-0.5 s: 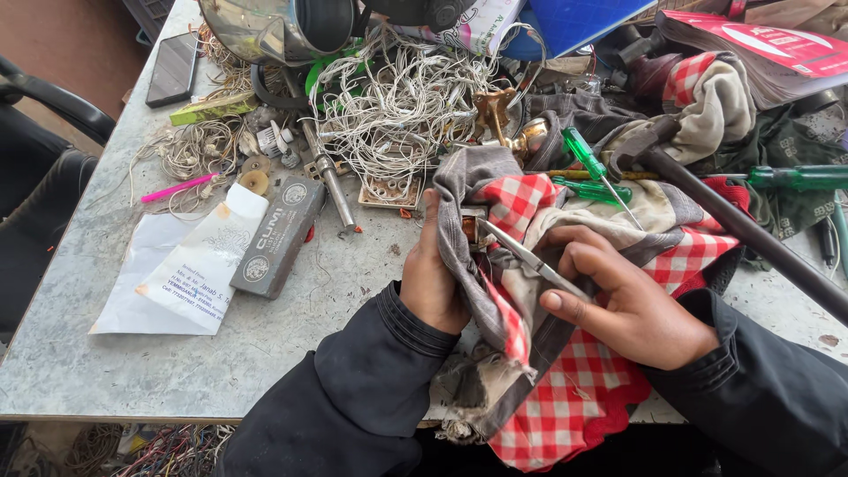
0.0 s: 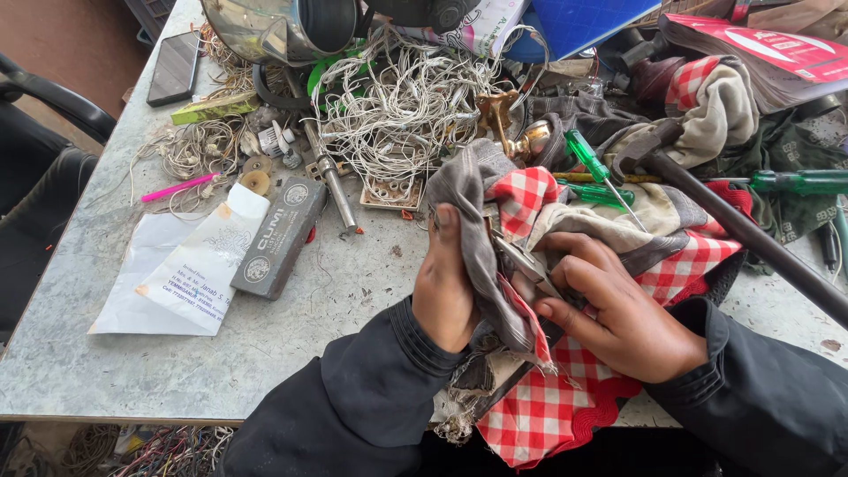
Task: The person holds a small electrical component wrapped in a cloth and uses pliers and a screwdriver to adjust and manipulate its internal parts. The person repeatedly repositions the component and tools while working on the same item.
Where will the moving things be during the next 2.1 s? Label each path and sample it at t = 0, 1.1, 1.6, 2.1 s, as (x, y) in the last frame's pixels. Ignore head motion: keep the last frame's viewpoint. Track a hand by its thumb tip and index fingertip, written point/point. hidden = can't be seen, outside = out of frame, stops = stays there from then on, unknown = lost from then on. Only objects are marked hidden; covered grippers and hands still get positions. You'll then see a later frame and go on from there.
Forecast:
grey and red checkered cloth wrapping a component: (510, 291) (529, 292) (526, 291) (537, 289)
metal pliers: (533, 268) (572, 266) (603, 265) (602, 274)
left hand: (435, 205)/(497, 181) (519, 262)/(499, 205) (515, 223)/(545, 212) (527, 218)/(558, 223)
right hand: (542, 311)/(564, 294) (577, 289)/(597, 256) (580, 281)/(607, 256) (604, 291)/(602, 253)

